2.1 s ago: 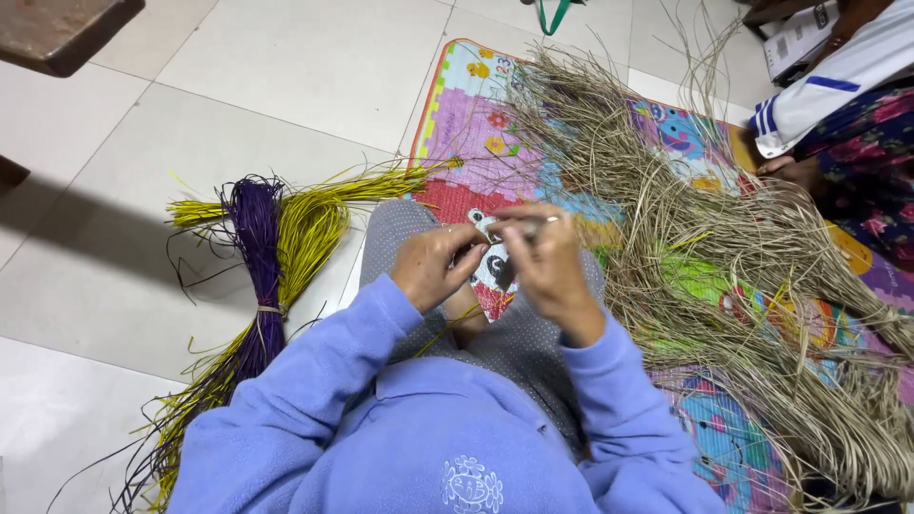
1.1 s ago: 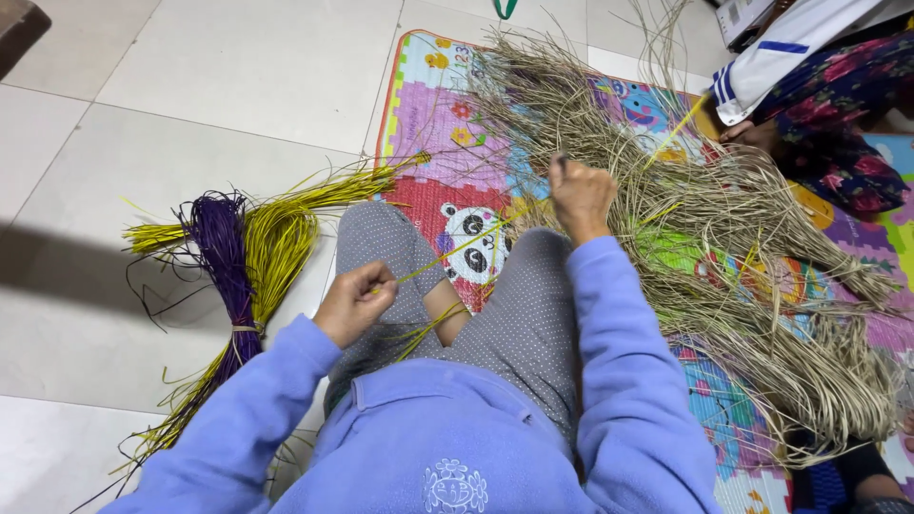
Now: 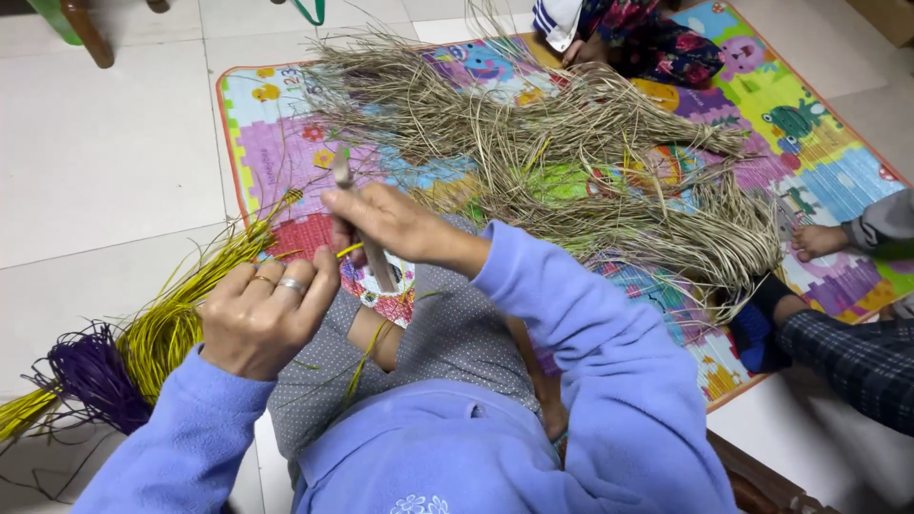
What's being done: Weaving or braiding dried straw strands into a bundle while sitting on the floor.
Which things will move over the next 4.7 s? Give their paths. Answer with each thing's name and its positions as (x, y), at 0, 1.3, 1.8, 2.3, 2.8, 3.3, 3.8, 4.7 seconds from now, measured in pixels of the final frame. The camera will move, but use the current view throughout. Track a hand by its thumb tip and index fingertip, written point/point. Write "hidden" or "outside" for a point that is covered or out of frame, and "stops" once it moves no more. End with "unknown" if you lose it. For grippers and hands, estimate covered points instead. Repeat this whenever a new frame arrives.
flat brown scraping tool: (363, 226) (471, 112) (608, 69) (325, 245) (287, 225) (472, 136) (469, 163) (303, 300)
single yellow straw strand: (347, 250) (357, 237) (401, 239) (311, 267) (303, 275) (334, 252) outside (322, 235)
left hand: (315, 254)/(319, 254) (255, 322)/(251, 334) (163, 357)/(162, 364) (290, 273)/(294, 272) (289, 289)/(291, 294) (173, 361)/(172, 363) outside (275, 256)/(280, 246)
right hand: (330, 188)/(337, 250) (460, 112)/(479, 140) (598, 71)/(607, 109) (283, 215)/(315, 262) (272, 232)/(318, 250) (466, 136)/(480, 160) (466, 118)/(467, 154) (279, 247)/(269, 274)

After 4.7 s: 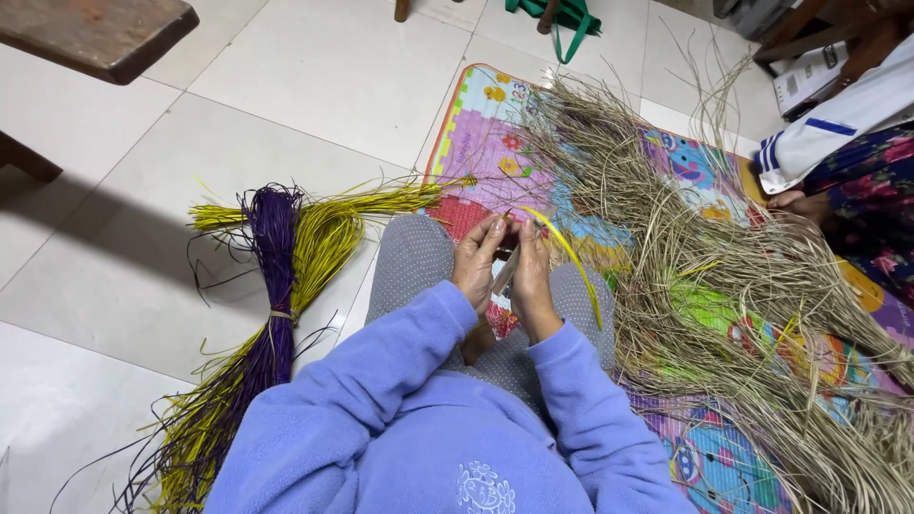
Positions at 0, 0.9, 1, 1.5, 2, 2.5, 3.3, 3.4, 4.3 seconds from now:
flat brown scraping tool: (507, 268) (553, 233) (572, 229) (533, 243) (500, 249) (513, 252) (691, 235) (682, 219) (531, 252)
single yellow straw strand: (550, 228) (515, 215) (522, 213) (505, 228) (475, 217) (479, 264) (569, 255) (626, 233) (519, 290)
left hand: (502, 223)/(505, 217) (512, 233)/(512, 227) (516, 241)/(517, 232) (502, 247)/(498, 236) (474, 233)/(468, 236) (467, 262)/(471, 251) (452, 277)/(441, 282) (457, 280)/(452, 281) (508, 301)/(504, 315)
right hand: (521, 218)/(493, 234) (547, 229)/(519, 233) (552, 226)/(531, 224) (506, 249)/(506, 252) (486, 253)/(480, 260) (496, 272)/(494, 271) (674, 228)/(665, 198) (666, 228)/(646, 207) (525, 246)/(533, 270)

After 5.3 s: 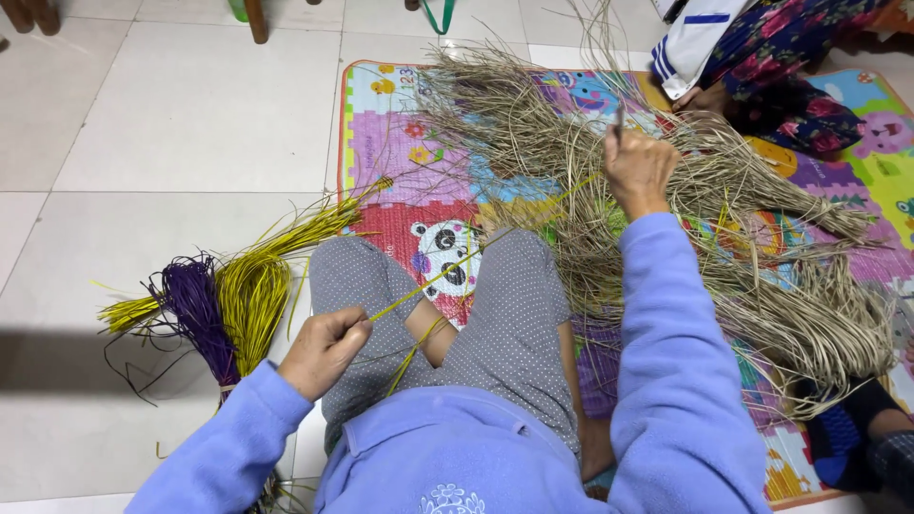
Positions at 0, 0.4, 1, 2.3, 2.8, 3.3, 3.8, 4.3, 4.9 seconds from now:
flat brown scraping tool: (618, 126) (728, 130) (506, 224) (693, 137) (438, 243) (402, 248) (499, 204) (630, 172) (561, 238)
single yellow straw strand: (478, 251) (498, 269) (445, 271) (502, 239) (423, 263) (402, 292) (437, 269) (438, 275) (501, 266)
left hand: (365, 327)/(359, 349) (329, 355)/(318, 377) (401, 314)/(398, 331) (319, 317)/(319, 323) (412, 272)/(416, 265) (413, 293)/(409, 298) (366, 314)/(366, 322) (271, 341)/(271, 354) (347, 268)/(347, 265)
right hand: (612, 120)/(622, 154) (719, 122)/(727, 167) (502, 218)/(491, 238) (685, 130)/(693, 174) (426, 233)/(440, 266) (392, 261)/(424, 279) (492, 203)/(505, 217) (628, 168)/(637, 189) (542, 232)/(524, 243)

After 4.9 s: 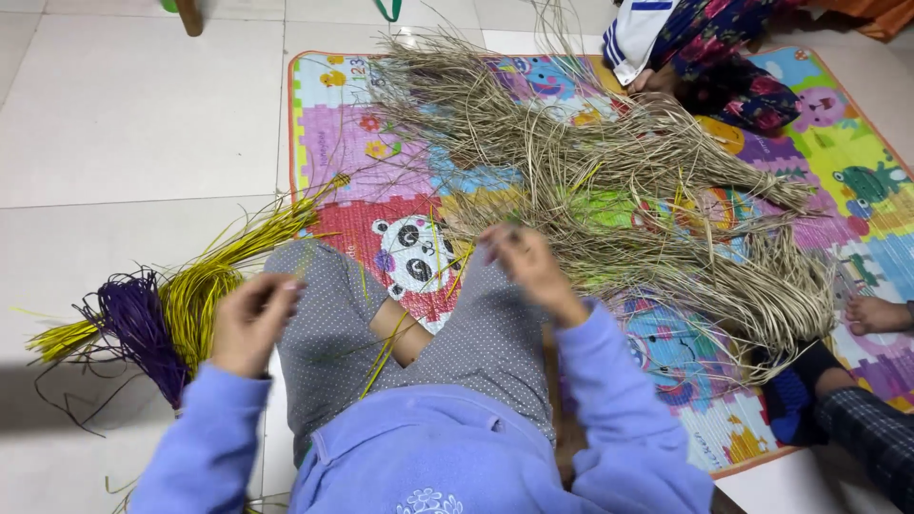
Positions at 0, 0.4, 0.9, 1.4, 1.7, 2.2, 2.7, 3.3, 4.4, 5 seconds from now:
flat brown scraping tool: (514, 236) (450, 296) (459, 334) (623, 347) (616, 353) (578, 373) (414, 256) (365, 256) (378, 208) (476, 221)
single yellow straw strand: (457, 268) (418, 280) (407, 313) (458, 298) (466, 298) (453, 287) (380, 260) (370, 273) (372, 283) (326, 256)
left hand: (297, 286)/(296, 283) (399, 304)/(401, 301) (389, 294)/(396, 298) (318, 248)/(332, 246) (304, 245)/(316, 243) (282, 235)/(298, 232) (358, 268)/(365, 255) (364, 268)/(362, 258) (338, 226)/(348, 224) (134, 275)/(136, 287)
right hand: (495, 232)/(479, 244) (421, 288)/(410, 286) (423, 349)/(429, 353) (610, 350)/(604, 358) (629, 351)/(624, 347) (641, 348)/(641, 347) (405, 271)/(407, 271) (374, 256)/(370, 258) (340, 218)/(335, 217) (464, 239)/(464, 239)

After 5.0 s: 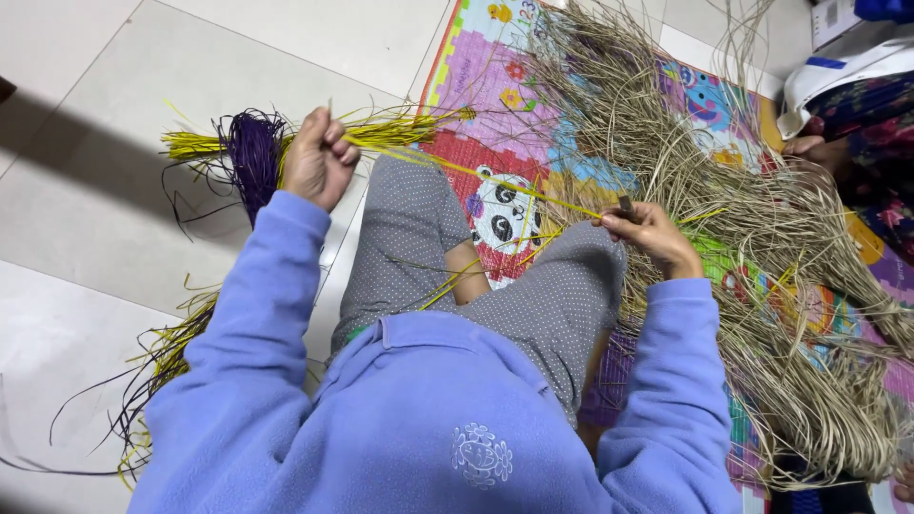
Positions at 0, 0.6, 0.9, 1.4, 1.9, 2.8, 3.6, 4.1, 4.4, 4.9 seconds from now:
purple and yellow straw bundle: (254, 193) (254, 193) (254, 193) (253, 206) (313, 254) (350, 265) (337, 244) stops
flat brown scraping tool: (627, 210) (604, 192) (551, 188) (538, 226) (540, 237) (563, 222) (548, 253) (548, 257) (553, 254) (551, 249)
single yellow straw strand: (478, 174) (489, 250) (505, 236) (510, 192) (536, 238) (579, 225) (536, 315) (533, 323) stops
left hand: (318, 109)/(315, 120) (369, 267)/(375, 263) (316, 241)/(310, 230) (270, 215)/(233, 187) (329, 269)/(336, 247) (359, 281)/(357, 260) (343, 250)/(337, 205) (341, 249)/(333, 205) (345, 252)/(333, 209) (347, 254)/(340, 211)
right hand: (605, 221)/(603, 221) (592, 211)/(590, 199) (552, 199)/(559, 185) (536, 231)/(542, 228) (511, 234)/(508, 231) (504, 225)/(499, 215) (490, 261)/(495, 252) (495, 257)/(490, 252) (503, 243)/(499, 234) (502, 237)/(501, 222)

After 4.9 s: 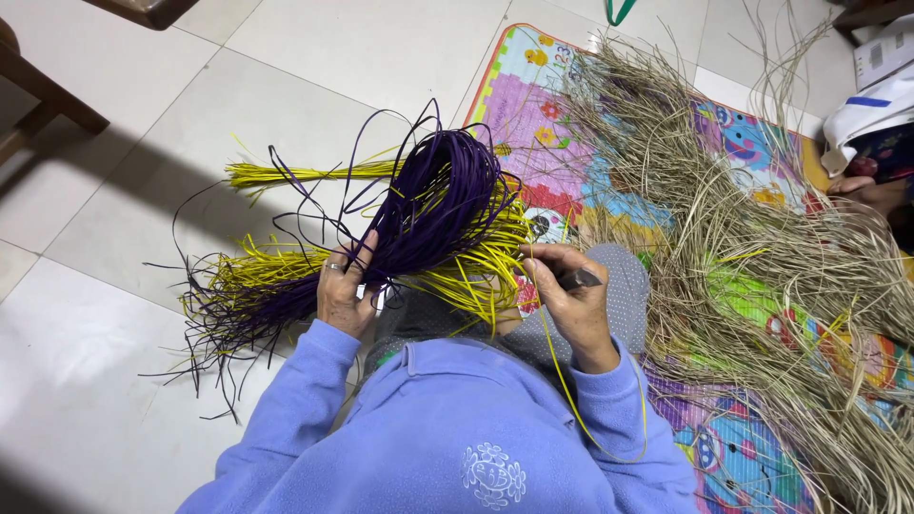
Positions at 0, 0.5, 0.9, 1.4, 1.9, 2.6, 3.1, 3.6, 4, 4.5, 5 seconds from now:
purple and yellow straw bundle: (378, 268) (380, 268) (377, 271) (381, 274) (386, 274) (388, 275) (388, 277) (389, 286) (387, 286) (380, 282) (376, 282)
flat brown scraping tool: (576, 278) (571, 274) (573, 257) (571, 251) (573, 251) (577, 255) (565, 257) (569, 262) (571, 266) (559, 272) (538, 258)
single yellow straw strand: (554, 354) (573, 327) (567, 294) (569, 292) (572, 286) (575, 280) (576, 291) (555, 322) (545, 347) (504, 340) (453, 308)
left hand: (381, 277)/(377, 237) (381, 279)/(378, 239) (381, 277)/(378, 236) (386, 279)/(384, 236) (388, 284)/(389, 234) (389, 287)/(390, 241) (394, 290)/(398, 250) (392, 298)/(394, 278) (392, 294)/(395, 275) (385, 292)/(389, 273) (382, 291)/(387, 271)
right hand: (527, 265)/(527, 252) (518, 260)/(523, 246) (528, 255)/(529, 259) (521, 267)/(522, 257) (526, 265)/(528, 254) (531, 263)/(530, 247) (515, 258)/(522, 239) (508, 261)/(523, 245) (519, 261)/(526, 252) (512, 265)/(512, 248) (493, 255)/(510, 242)

